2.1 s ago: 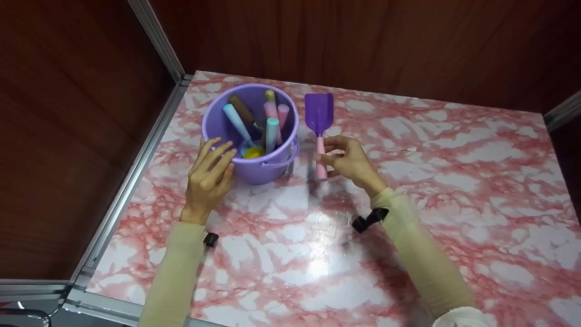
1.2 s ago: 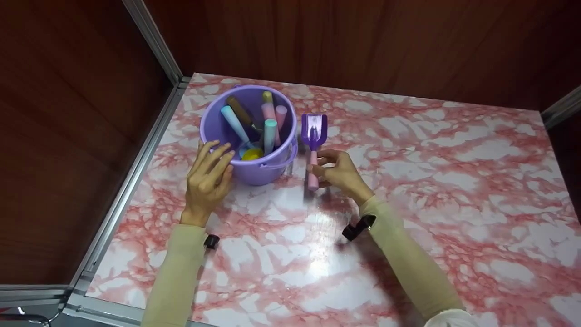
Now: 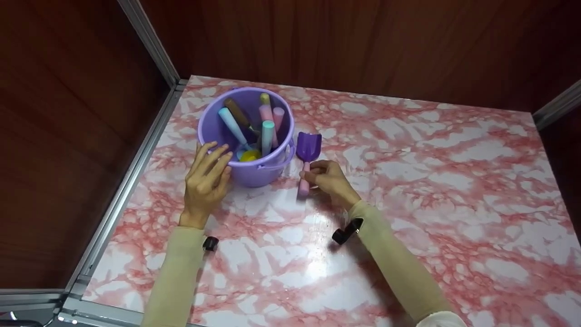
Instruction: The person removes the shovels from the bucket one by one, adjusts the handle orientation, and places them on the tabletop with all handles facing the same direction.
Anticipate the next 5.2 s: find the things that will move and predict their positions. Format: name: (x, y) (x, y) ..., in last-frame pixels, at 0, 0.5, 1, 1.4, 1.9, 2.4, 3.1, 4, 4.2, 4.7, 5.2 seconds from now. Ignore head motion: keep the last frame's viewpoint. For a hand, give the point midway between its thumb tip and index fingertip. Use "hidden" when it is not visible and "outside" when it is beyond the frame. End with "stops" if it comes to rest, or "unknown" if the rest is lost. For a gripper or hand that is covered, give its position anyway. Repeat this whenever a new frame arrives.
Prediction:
light blue shovel: (267, 141) (267, 141) (267, 141) (267, 141) (267, 141) (267, 141) hidden (255, 152) (255, 150) (259, 148) (264, 139)
right hand: (308, 169) (309, 170) (312, 171) (314, 168) (317, 144) (287, 114) (263, 145) (263, 143) (265, 138) (263, 134) (271, 123)

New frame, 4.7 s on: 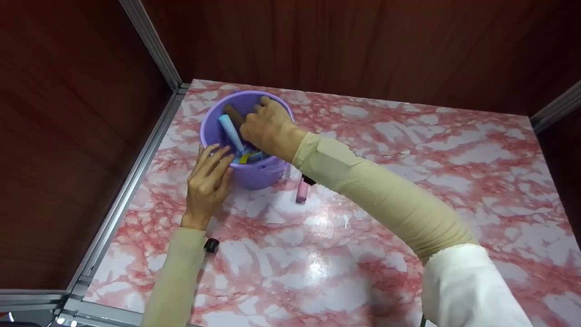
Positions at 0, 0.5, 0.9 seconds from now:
light blue shovel: (261, 150) (265, 141) (269, 131)
right hand: (265, 136) (273, 125) (284, 117)

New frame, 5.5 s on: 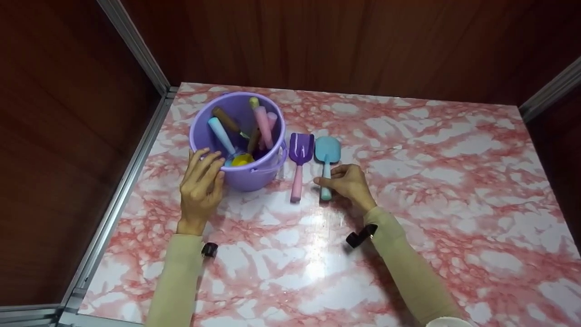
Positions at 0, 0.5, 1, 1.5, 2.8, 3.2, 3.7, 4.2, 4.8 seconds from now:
light blue shovel: (327, 165) (325, 166) (324, 166) (323, 167) (316, 179) stops
right hand: (327, 175) (326, 173) (326, 177) (327, 178) (276, 104) (250, 116) (249, 133) (251, 141) (250, 142)

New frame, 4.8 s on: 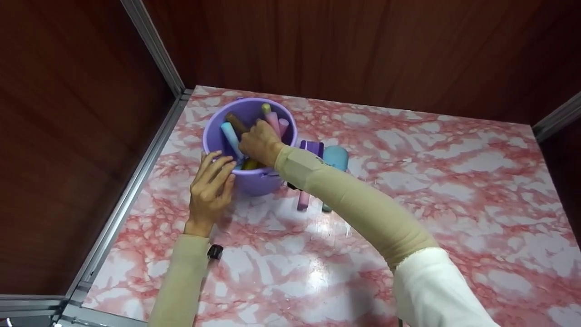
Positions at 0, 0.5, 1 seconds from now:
yellow shovel with wooden handle: (253, 161) (254, 152) (254, 134)
right hand: (261, 147) (264, 131) (259, 118)

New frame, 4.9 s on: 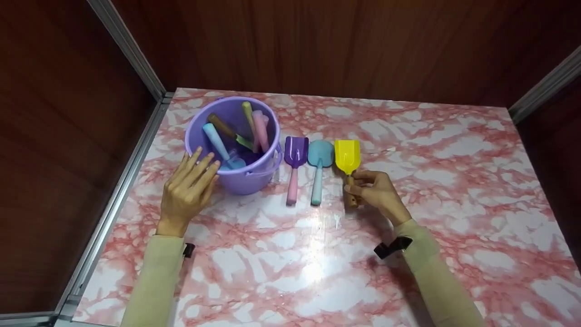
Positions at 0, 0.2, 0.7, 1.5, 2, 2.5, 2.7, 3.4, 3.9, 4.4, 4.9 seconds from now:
right hand: (352, 179) (353, 181) (350, 184) (350, 178) (353, 182) (351, 172) (347, 164) (310, 124) (264, 116) (244, 129) (249, 137)

